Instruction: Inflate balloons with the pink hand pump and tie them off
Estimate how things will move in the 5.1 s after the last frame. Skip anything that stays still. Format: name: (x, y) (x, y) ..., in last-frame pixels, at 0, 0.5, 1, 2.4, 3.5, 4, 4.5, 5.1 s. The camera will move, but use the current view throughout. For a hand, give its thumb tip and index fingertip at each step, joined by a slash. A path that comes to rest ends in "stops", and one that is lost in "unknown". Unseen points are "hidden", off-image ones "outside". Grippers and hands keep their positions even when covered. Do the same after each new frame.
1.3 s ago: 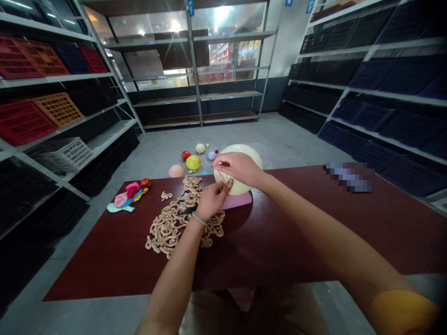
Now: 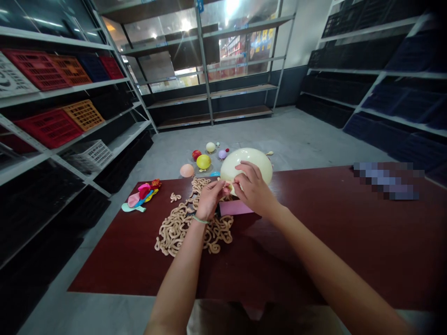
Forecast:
cream balloon: (247, 167) (254, 169) (253, 167) (250, 170) (252, 165) (245, 162) (248, 151) (249, 171)
left hand: (226, 181)/(229, 186) (237, 189)/(233, 190) (242, 192)/(235, 195) (238, 192)/(231, 193) (233, 184)/(230, 190) (229, 182)/(225, 188) (233, 184)/(229, 187) (224, 171)/(224, 165)
right hand: (236, 184)/(233, 184) (248, 187)/(245, 189) (244, 188)/(241, 189) (243, 190)/(242, 192) (248, 187)/(243, 188) (253, 185)/(246, 184) (247, 183)/(246, 169) (257, 170)/(248, 158)

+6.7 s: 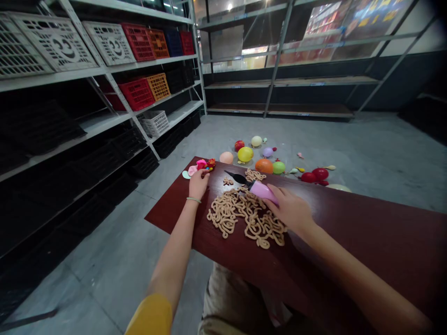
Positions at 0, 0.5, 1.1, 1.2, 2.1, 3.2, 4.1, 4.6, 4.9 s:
pink hand pump: (261, 190) (253, 185) (299, 191) (309, 193) (330, 203) (321, 208) (311, 208) stops
red balloon with gold print: (211, 163) (217, 166) (243, 166) (253, 171) (270, 185) (249, 176) (247, 173) (255, 177) (254, 178)
left hand: (208, 174)/(209, 171) (215, 167)/(218, 165) (240, 154)/(244, 157) (251, 159)/(255, 163) (278, 192)/(278, 186) (256, 179)/(255, 170) (260, 175)/(252, 169) (266, 178)/(263, 173) (261, 177)/(268, 178)
right hand: (266, 198)/(268, 185) (259, 192)/(261, 182) (298, 201)/(303, 184) (305, 203)/(310, 186) (323, 213)/(328, 197) (318, 218)/(322, 202) (310, 219)/(313, 204) (305, 218)/(307, 202) (307, 217)/(310, 201)

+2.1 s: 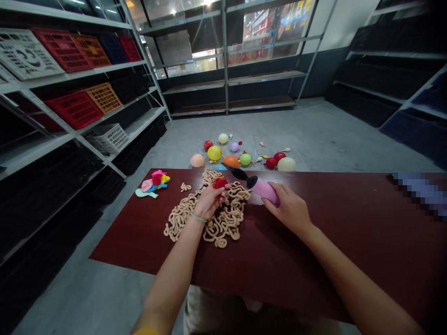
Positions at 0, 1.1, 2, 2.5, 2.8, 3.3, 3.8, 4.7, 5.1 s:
pink hand pump: (263, 189) (258, 195) (251, 198) (246, 198) (246, 196) (245, 197) (242, 198) (239, 201) (254, 200)
red balloon with gold print: (220, 183) (201, 178) (195, 177) (203, 179) (203, 180) (195, 185) (193, 189) (190, 178) (160, 184)
left hand: (227, 188)/(227, 182) (207, 180)/(205, 171) (207, 177)/(200, 172) (213, 178)/(211, 173) (210, 178)/(216, 177) (206, 177)/(226, 176) (198, 176)/(205, 181) (203, 174)/(211, 182) (171, 175)/(182, 180)
right hand: (266, 197)/(268, 182) (262, 204)/(262, 189) (256, 206)/(256, 192) (251, 207)/(251, 192) (252, 206)/(252, 190) (251, 206)/(251, 191) (254, 207)/(247, 190) (247, 211)/(246, 194) (261, 209)/(261, 193)

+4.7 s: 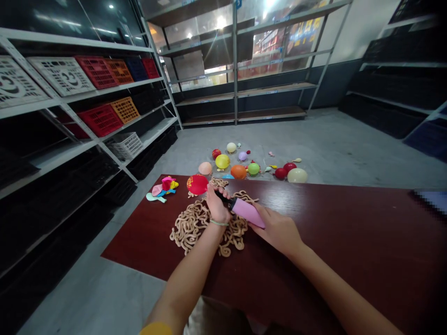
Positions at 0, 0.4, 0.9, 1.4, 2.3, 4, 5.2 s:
pink hand pump: (244, 210) (259, 210) (247, 209) (252, 204) (243, 209) hidden (260, 197)
red balloon with gold print: (197, 185) (169, 189) (192, 183) (179, 186) (182, 177) (189, 184) (166, 194)
left hand: (209, 182)/(217, 189) (179, 181)/(189, 186) (208, 182)/(214, 189) (200, 184)/(205, 189) (200, 180)/(206, 187) (214, 183)/(217, 187) (195, 184)/(198, 187)
right hand: (253, 221)/(252, 203) (266, 219)/(267, 203) (257, 219)/(257, 203) (263, 213)/(260, 198) (253, 221)/(252, 204) unknown

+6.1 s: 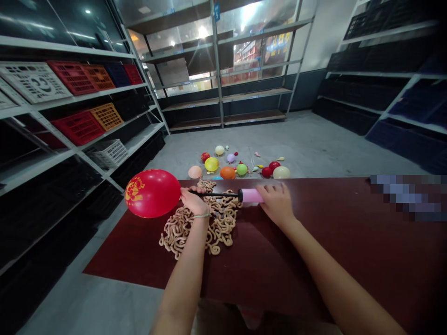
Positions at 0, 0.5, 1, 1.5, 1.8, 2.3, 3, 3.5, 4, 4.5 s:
red balloon with gold print: (153, 194) (179, 181) (165, 190) (162, 187) (162, 195) (161, 186) (164, 190) (162, 198) (141, 201) (162, 190)
left hand: (186, 187)/(190, 190) (209, 182)/(213, 185) (199, 186)/(203, 188) (193, 184)/(197, 187) (196, 189)/(200, 192) (194, 184)/(198, 187) (205, 181)/(210, 187) (202, 187)/(208, 191) (183, 187)/(190, 189) (197, 184)/(202, 187)
right hand: (264, 198)/(258, 187) (261, 200)/(256, 189) (258, 201)/(252, 190) (270, 195)/(264, 185) (258, 202)/(250, 190) (260, 200)/(255, 189) (263, 199)/(260, 189) (252, 203)/(248, 192) (262, 198)/(257, 186) (262, 198)/(255, 185)

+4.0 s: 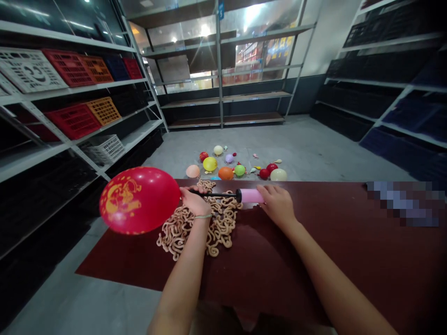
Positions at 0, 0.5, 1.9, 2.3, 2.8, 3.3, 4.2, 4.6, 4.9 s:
pink hand pump: (251, 195) (247, 195) (238, 199) (250, 196) (240, 200) (245, 194) (227, 211) (229, 211) (233, 214)
red balloon with gold print: (140, 200) (161, 189) (163, 184) (141, 202) (159, 183) (108, 170) (203, 150) (199, 156) (213, 158)
left hand: (183, 186)/(190, 189) (197, 184)/(202, 187) (204, 184)/(209, 189) (185, 185)/(188, 189) (205, 183)/(210, 188) (168, 177)/(173, 182) (211, 185)/(213, 199) (214, 191)/(214, 200) (217, 193)/(216, 200)
right hand: (262, 200)/(257, 187) (262, 199)/(255, 187) (251, 206)/(244, 192) (263, 199)/(258, 188) (250, 208)/(245, 196) (252, 203)/(254, 189) (238, 215)/(234, 202) (243, 208)/(238, 199) (238, 194)/(219, 187)

